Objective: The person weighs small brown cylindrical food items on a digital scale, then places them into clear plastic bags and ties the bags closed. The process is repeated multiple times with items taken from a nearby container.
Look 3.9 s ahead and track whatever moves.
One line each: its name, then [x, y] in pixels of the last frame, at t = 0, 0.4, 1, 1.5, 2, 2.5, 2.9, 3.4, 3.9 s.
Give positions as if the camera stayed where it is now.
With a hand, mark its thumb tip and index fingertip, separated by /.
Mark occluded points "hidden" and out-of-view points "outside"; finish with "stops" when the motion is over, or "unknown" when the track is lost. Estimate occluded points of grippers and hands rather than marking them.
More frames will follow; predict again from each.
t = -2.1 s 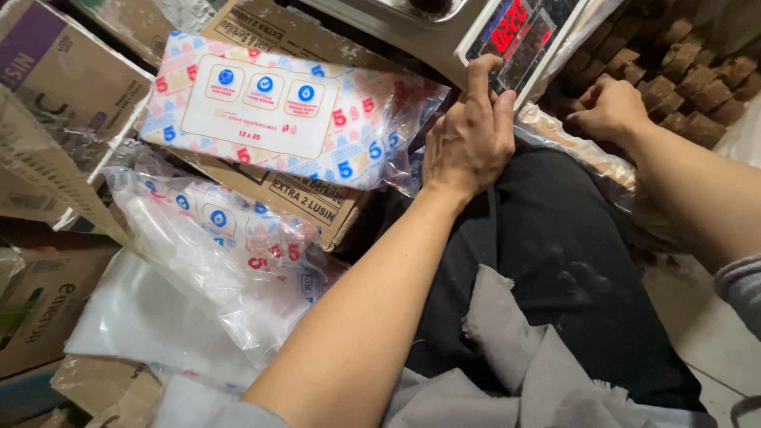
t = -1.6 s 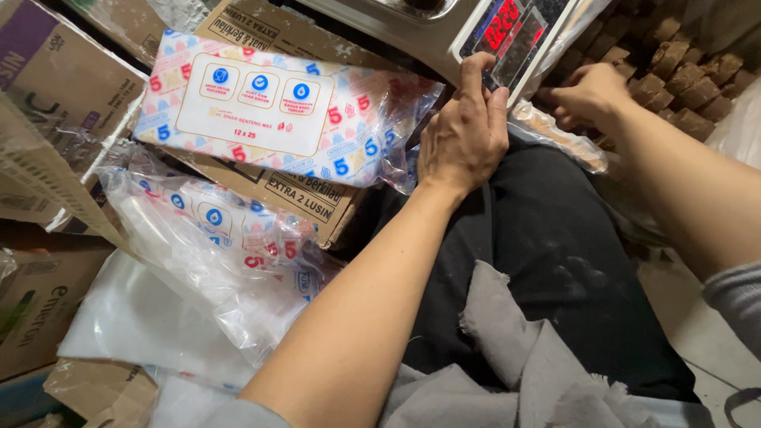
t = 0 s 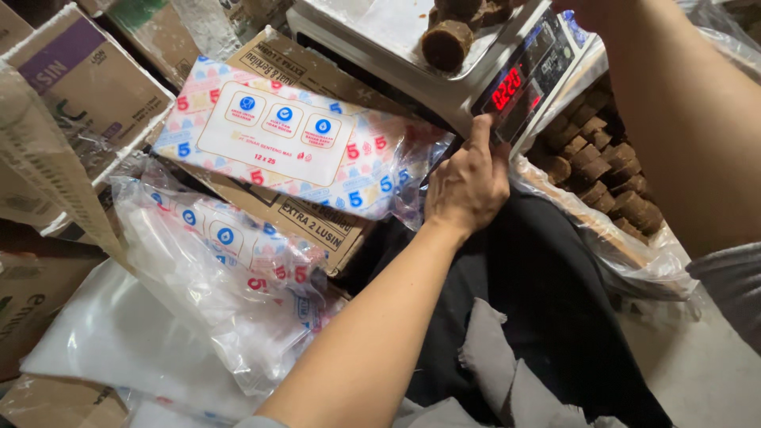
brown cylindrical sugar piece: [446, 45] [446, 45] [446, 45] [446, 45] [446, 45] [479, 44] [583, 117] hidden hidden
left hand: [504, 147]/[487, 115] [505, 147]/[489, 117] [508, 147]/[501, 133] [509, 146]/[503, 148] [509, 144]/[503, 143] [507, 148]/[502, 150] [509, 148]/[502, 150] stops
right hand: outside/[526, 1] outside/[529, 0] [584, 0]/[594, 12] [589, 16]/[599, 19] [508, 25]/[507, 17] [478, 46]/[496, 43] [589, 104]/[613, 82] [566, 196]/[560, 192] [555, 196]/[555, 197]

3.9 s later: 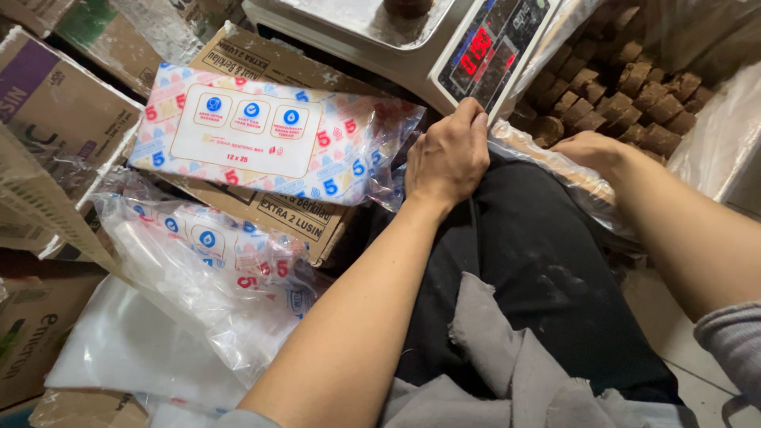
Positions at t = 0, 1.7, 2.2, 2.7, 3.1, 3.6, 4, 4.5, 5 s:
small clear plastic bag: hidden hidden hidden hidden hidden hidden [368, 136] [377, 131] [425, 170]
left hand: [484, 115]/[479, 119] [478, 110]/[474, 112] [480, 110]/[476, 112] [484, 106]/[479, 107] [471, 148]/[468, 145] [403, 228]/[405, 222] [345, 245]/[355, 236] [336, 253]/[347, 243] [375, 229]/[380, 220]

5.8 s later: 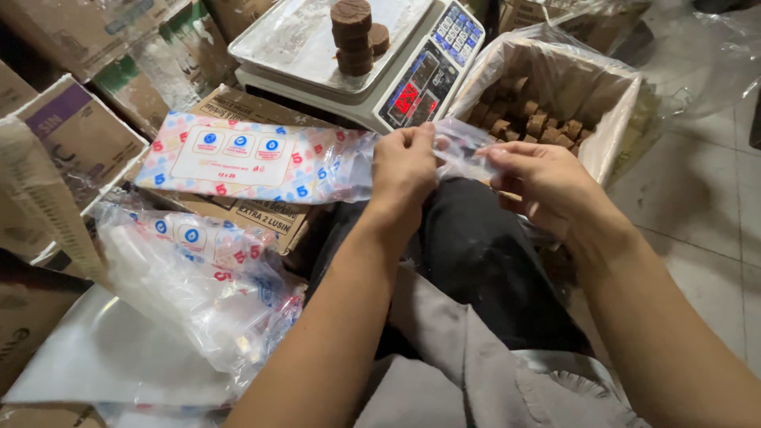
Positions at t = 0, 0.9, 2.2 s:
stack of brown sugar discs: [354, 37] [354, 37] [339, 19]
small clear plastic bag: [461, 151] [429, 151] [255, 69]
left hand: [430, 130]/[439, 144] [423, 121]/[394, 98] [224, 66]/[232, 54]
right hand: [493, 154]/[482, 152] [459, 128]/[452, 115] [331, 52]/outside

